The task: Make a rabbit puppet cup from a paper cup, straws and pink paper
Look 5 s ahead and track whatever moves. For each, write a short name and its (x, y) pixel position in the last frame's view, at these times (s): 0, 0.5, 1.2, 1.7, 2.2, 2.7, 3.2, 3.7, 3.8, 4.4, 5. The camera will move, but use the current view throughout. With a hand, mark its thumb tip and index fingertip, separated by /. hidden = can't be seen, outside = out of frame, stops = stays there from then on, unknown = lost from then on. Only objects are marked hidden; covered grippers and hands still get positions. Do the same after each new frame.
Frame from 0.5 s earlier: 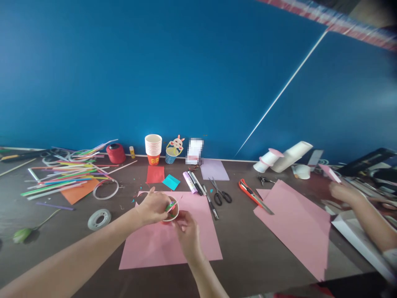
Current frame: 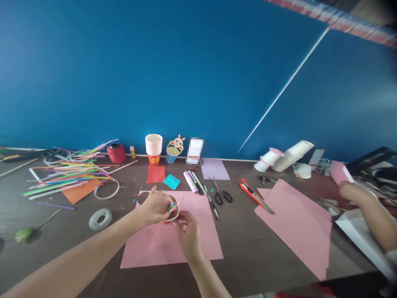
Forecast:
right hand: (176, 220)/(173, 214) (176, 221)/(172, 216) (177, 220)/(174, 217) (178, 222)/(175, 219) (181, 224)/(178, 224) (177, 222)/(178, 216) (180, 219)/(181, 219) (182, 214)/(182, 214) (183, 213)/(183, 212) (191, 213)/(187, 211) (184, 218)/(174, 211)

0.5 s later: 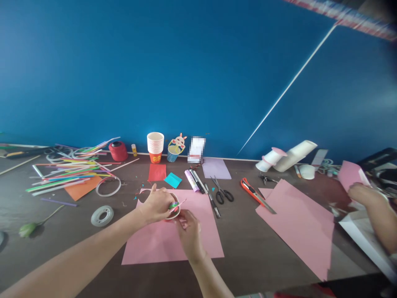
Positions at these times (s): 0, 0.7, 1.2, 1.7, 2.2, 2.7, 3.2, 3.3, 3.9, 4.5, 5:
orange paper cup with pink rabbit puppet on straws: (171, 209) (170, 212) (170, 212) (170, 212) (169, 213) (172, 209) (175, 211) (175, 210) (177, 211) stops
right hand: (178, 219)/(174, 214) (178, 219)/(175, 215) (179, 220)/(176, 217) (182, 222)/(179, 222) (178, 220)/(179, 214) (181, 217)/(182, 218) (183, 213)/(183, 212) (184, 211)/(184, 211) (192, 211)/(188, 209) (185, 216)/(175, 209) (191, 214)/(184, 216)

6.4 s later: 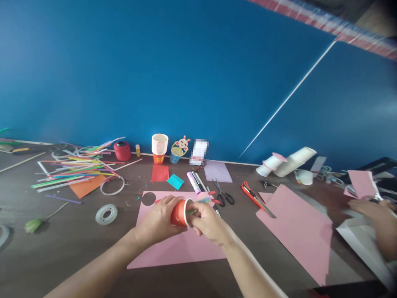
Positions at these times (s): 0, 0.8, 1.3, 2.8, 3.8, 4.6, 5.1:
orange paper cup with pink rabbit puppet on straws: (182, 213) (182, 216) (183, 216) (184, 220) (186, 221) (183, 217) (175, 216)
left hand: (184, 227)/(187, 201) (184, 235)/(188, 203) (184, 234)/(188, 203) (187, 241)/(190, 205) (189, 238)/(190, 204) (189, 235)/(190, 205) (173, 228)/(185, 206)
right hand: (188, 218)/(181, 214) (191, 223)/(184, 218) (189, 220)/(183, 217) (192, 228)/(183, 222) (194, 231)/(187, 228) (190, 224)/(183, 221) (194, 201)/(194, 190)

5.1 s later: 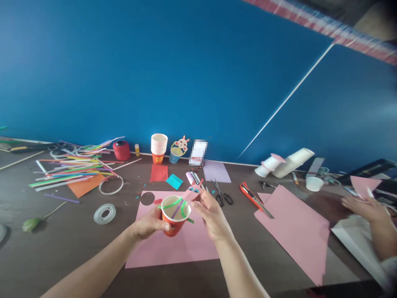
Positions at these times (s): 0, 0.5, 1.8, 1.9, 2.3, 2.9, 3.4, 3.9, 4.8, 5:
left hand: (171, 228)/(184, 206) (178, 231)/(184, 206) (168, 217)/(167, 220) (168, 217)/(166, 222) (166, 220)/(166, 224) (167, 219)/(166, 220) (167, 213)/(168, 211) (170, 215)/(169, 209) (181, 215)/(182, 201) (179, 204)/(180, 205)
right hand: (193, 201)/(193, 190) (180, 205)/(183, 207) (171, 229)/(170, 215) (172, 227)/(170, 213) (172, 227)/(167, 216) (175, 232)/(173, 227) (178, 209)/(178, 205) (175, 212)/(173, 209) unknown

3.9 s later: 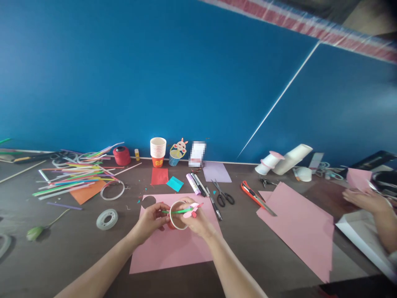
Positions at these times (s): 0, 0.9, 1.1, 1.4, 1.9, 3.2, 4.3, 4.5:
orange paper cup with pink rabbit puppet on straws: (179, 216) (175, 213) (174, 217) (175, 220) (175, 222) (173, 214) (170, 203) (171, 202)
left hand: (171, 217)/(170, 211) (182, 217)/(182, 203) (180, 206)/(180, 206) (174, 200)/(174, 201) (174, 203)/(175, 203) (170, 209)/(171, 192) (169, 186)/(173, 191) (171, 186)/(174, 190)

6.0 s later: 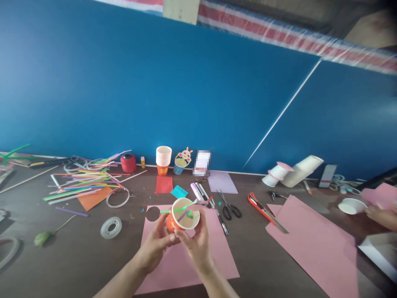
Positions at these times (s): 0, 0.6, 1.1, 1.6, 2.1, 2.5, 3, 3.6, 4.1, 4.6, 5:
orange paper cup with pink rabbit puppet on straws: (183, 216) (175, 234) (175, 231) (175, 231) (178, 225) (176, 218) (180, 222) (181, 227) stops
left hand: (176, 235)/(177, 212) (164, 244)/(168, 208) (164, 242)/(165, 207) (164, 242)/(167, 209) (169, 239)/(173, 219) (172, 228)/(176, 216) (177, 235)/(177, 217) (176, 232)/(175, 219) (177, 222)/(176, 220) (176, 221)/(174, 219) (169, 221)/(174, 215)
right hand: (176, 229)/(187, 210) (183, 245)/(179, 229) (182, 233)/(178, 228) (180, 232)/(176, 229) (179, 223)/(178, 215) (188, 209)/(185, 198) (183, 211)/(182, 203) (181, 215)/(179, 216) (181, 218)/(177, 221) (179, 217)/(175, 218) (176, 218)/(172, 217)

